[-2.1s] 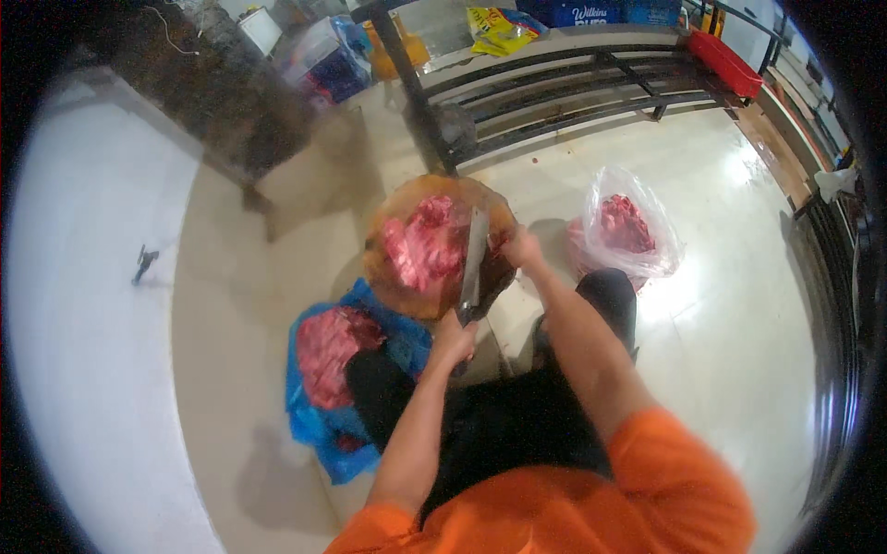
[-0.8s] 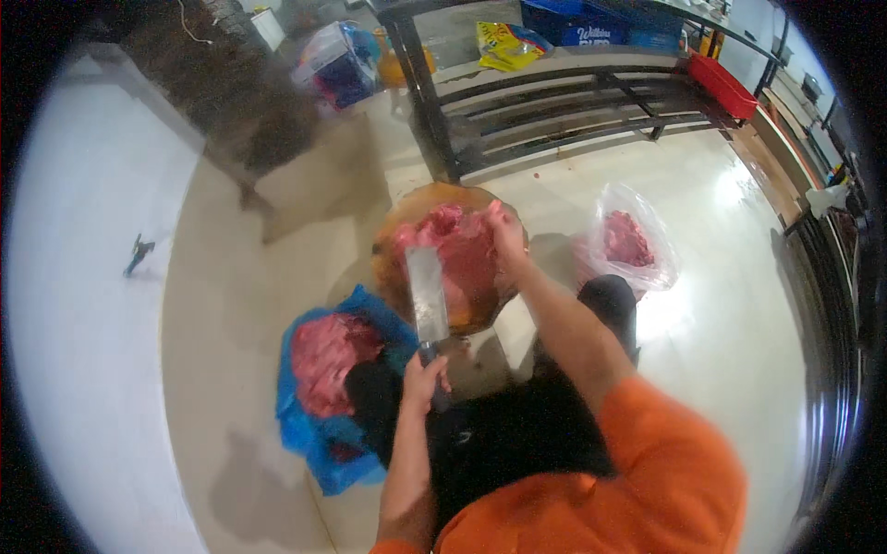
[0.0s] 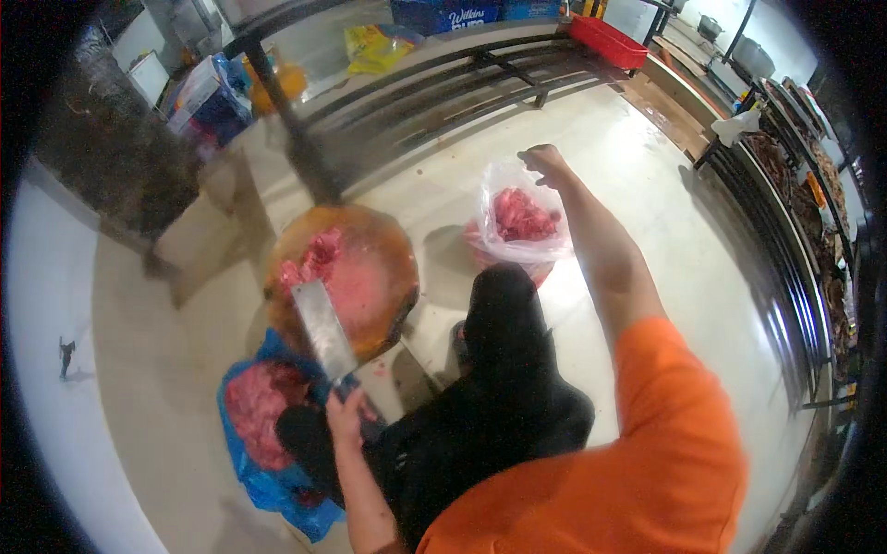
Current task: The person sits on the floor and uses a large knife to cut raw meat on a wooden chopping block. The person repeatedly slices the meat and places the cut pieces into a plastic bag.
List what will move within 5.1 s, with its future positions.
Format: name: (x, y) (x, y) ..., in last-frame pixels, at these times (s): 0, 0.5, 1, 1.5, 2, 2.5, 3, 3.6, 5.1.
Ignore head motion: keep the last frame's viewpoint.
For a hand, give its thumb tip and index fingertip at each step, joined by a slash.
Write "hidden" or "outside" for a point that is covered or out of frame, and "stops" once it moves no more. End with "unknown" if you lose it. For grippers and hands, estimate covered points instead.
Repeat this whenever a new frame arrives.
large steel cleaver: (326, 339) (293, 346) (282, 353) (302, 339) (285, 199) (279, 224) (275, 207) (298, 214) (354, 294)
dark red meat chunk: (317, 265) (320, 273) (323, 279) (345, 293) (367, 289) (359, 295) (362, 289) (354, 293) (345, 302)
left hand: (352, 393)/(347, 393) (338, 394)/(333, 392) (336, 391)/(329, 391) (350, 387)/(340, 385) (340, 297)/(315, 293) (333, 299)/(308, 292) (335, 294)/(300, 287) (346, 301)/(317, 292) (370, 329)/(353, 328)
right hand: (508, 156)/(508, 158) (400, 166)/(395, 163) (340, 298)/(342, 286) (349, 278)/(343, 263) (367, 293)/(374, 285) (388, 287)/(390, 285) (388, 284)/(390, 281) (378, 292)/(383, 290) (383, 278)/(385, 278)

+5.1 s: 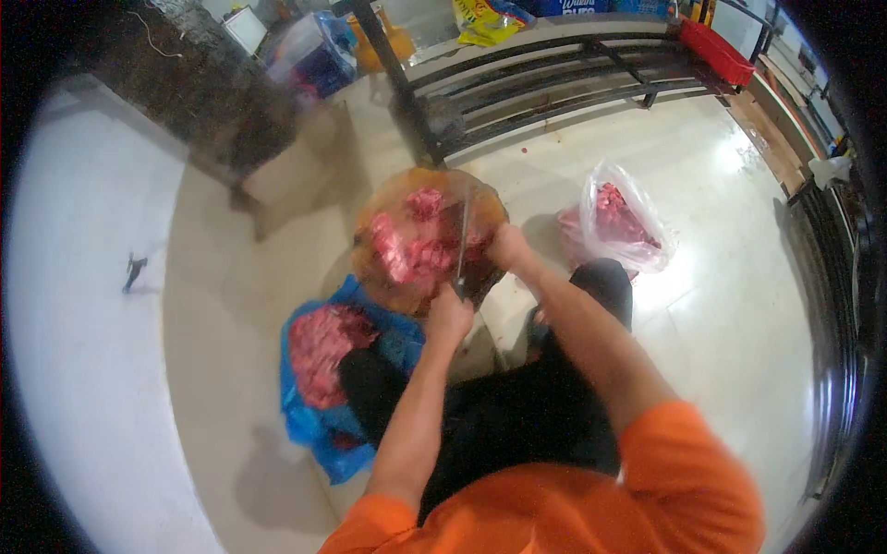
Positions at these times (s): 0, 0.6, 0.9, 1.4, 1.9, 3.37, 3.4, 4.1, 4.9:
large steel cleaver: (462, 249) (401, 282) (422, 290) (451, 297) (580, 197) (412, 287) (410, 286) (413, 271) (436, 244)
dark red meat chunk: (450, 255) (439, 251) (446, 251) (445, 236) (610, 141) hidden hidden hidden hidden
small bony meat chunk: (425, 204) (425, 204) (425, 204) (425, 204) (425, 204) (425, 204) (425, 204) (442, 237) (456, 239)
left hand: (468, 287)/(452, 282) (421, 334)/(415, 332) (439, 339)/(435, 336) (467, 328)/(463, 326) (584, 238)/(575, 238) (427, 354)/(420, 352) (429, 352)/(422, 350) (437, 334)/(426, 328) (440, 291)/(422, 290)
right hand: (492, 241)/(494, 242) (461, 247)/(458, 228) (446, 248)/(458, 224) (440, 243)/(446, 219) (603, 137)/(604, 127) (618, 211)/(629, 198) (595, 192)/(606, 176) (444, 241)/(442, 232) (458, 248)/(457, 235)

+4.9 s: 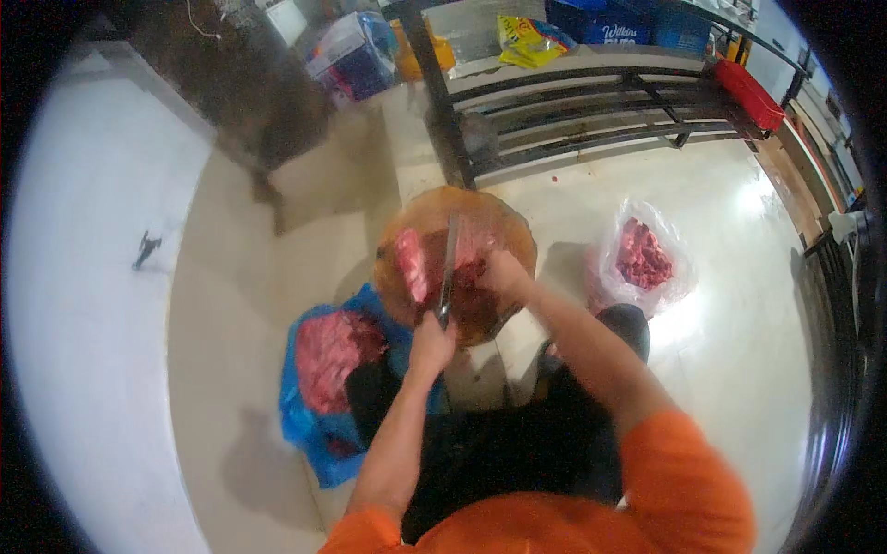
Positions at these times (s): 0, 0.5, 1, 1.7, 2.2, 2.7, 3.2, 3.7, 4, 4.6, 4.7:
large steel cleaver: (449, 273) (444, 282) (417, 170) (448, 280) (411, 190) (458, 275) (414, 273) (424, 294) (462, 307) (589, 239) (633, 220)
small bony meat chunk: (470, 270) (458, 273) (470, 281) (461, 277) (473, 284) (467, 279) (456, 276) (465, 281) (469, 281) (608, 185) (656, 170)
left hand: (449, 321)/(431, 318) (454, 315)/(436, 314) (446, 279)/(420, 263) (463, 338)/(443, 334) (456, 288)/(424, 272) (466, 327)/(448, 326) (431, 326)/(411, 320) (434, 344)/(431, 343) (471, 357)/(467, 358) (588, 281)/(582, 283) (633, 263)/(625, 267)
right hand: (471, 278)/(470, 264) (467, 278)/(466, 263) (470, 274)/(470, 267) (477, 281)/(479, 278) (484, 279)/(490, 272) (473, 285)/(467, 273) (479, 276)/(478, 252) (483, 256)/(495, 239) (475, 268)/(491, 246) (600, 169)/(604, 163) (651, 161)/(655, 156)

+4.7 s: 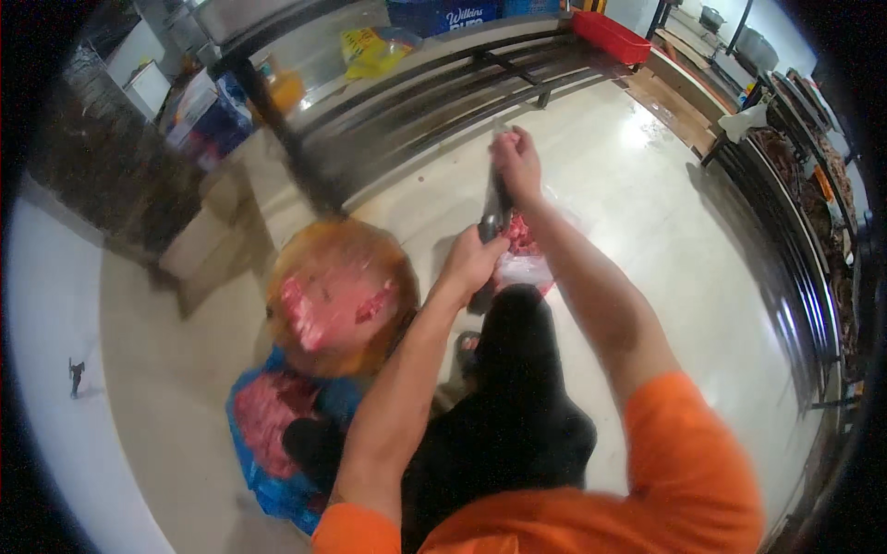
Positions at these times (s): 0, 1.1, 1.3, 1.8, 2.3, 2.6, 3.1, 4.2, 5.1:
large steel cleaver: (496, 201) (305, 355) (338, 357) (343, 361) (294, 372) (308, 357) (305, 306) (314, 300) (345, 316)
long pink meat strip: (299, 312) (299, 312) (299, 312) (299, 312) (306, 318) (350, 307) (364, 307) stops
left hand: (508, 243)/(502, 249) (334, 403)/(333, 402) (359, 407)/(359, 405) (376, 404)/(377, 399) (340, 420)/(340, 418) (351, 401)/(347, 398) (340, 359)/(318, 355) (345, 346)/(324, 344) (362, 344)/(345, 346)
right hand: (505, 135)/(511, 128) (362, 319)/(365, 314) (362, 314)/(365, 309) (467, 200)/(462, 195) (295, 301)/(285, 292) (371, 294)/(359, 278) (390, 310)/(375, 283) (394, 300)/(390, 284) (396, 303)/(388, 284)

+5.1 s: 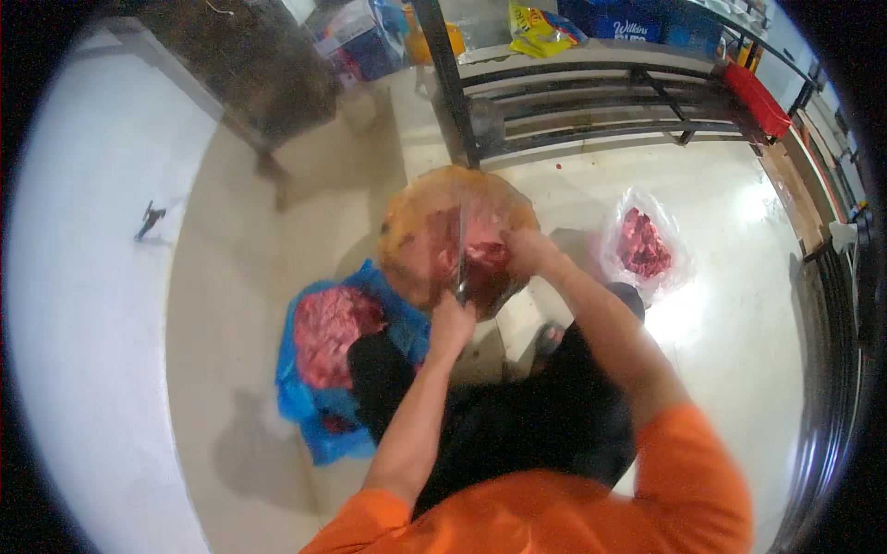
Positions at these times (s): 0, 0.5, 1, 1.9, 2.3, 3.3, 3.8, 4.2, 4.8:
large steel cleaver: (462, 256) (452, 247) (446, 258) (395, 121) (472, 235) (372, 108) (457, 195) (456, 245) (486, 240)
long pink meat strip: (480, 253) (486, 247) (487, 244) (490, 254) (500, 243) (502, 251) (490, 247) (489, 246) (504, 246)
left hand: (468, 288)/(448, 285) (461, 297)/(449, 300) (459, 305)/(450, 305) (465, 230)/(437, 211) (471, 283)/(457, 280) (472, 214)/(446, 195) (467, 266)/(450, 255) (468, 284)/(448, 280) (486, 292)/(466, 282)
right hand: (511, 263)/(509, 244) (502, 260)/(502, 249) (499, 250)/(495, 244) (500, 238)/(499, 223) (501, 240)/(496, 231) (502, 238)/(498, 229) (499, 232)/(494, 226) (496, 233)/(490, 227) (501, 240)/(494, 226)

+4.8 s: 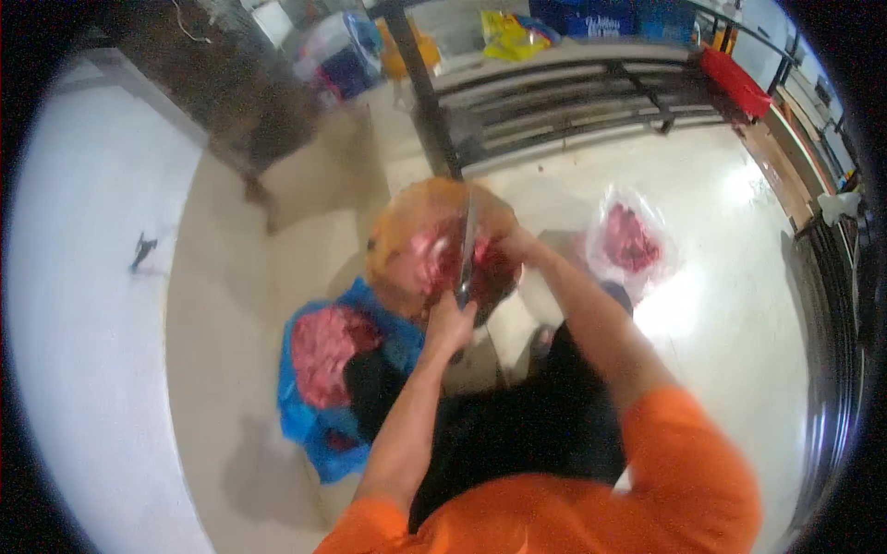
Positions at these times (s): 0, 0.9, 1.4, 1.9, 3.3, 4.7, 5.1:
large steel cleaver: (467, 249) (383, 133) (456, 237) (464, 252) (379, 253) (408, 286) (457, 199)
long pink meat strip: (486, 253) (475, 258) (466, 257) (478, 257) (452, 264) (461, 251) (488, 262)
left hand: (471, 301)/(451, 293) (455, 242)/(427, 218) (464, 294)/(442, 285) (474, 293)/(453, 286) (402, 313)/(395, 308) (427, 351)/(420, 346) (466, 282)/(438, 264)
right hand: (482, 247)/(475, 234) (472, 248)/(468, 241) (472, 260)/(480, 254) (483, 257)/(486, 253) (459, 260)/(461, 246) (462, 252)/(461, 244) (493, 270)/(493, 261)

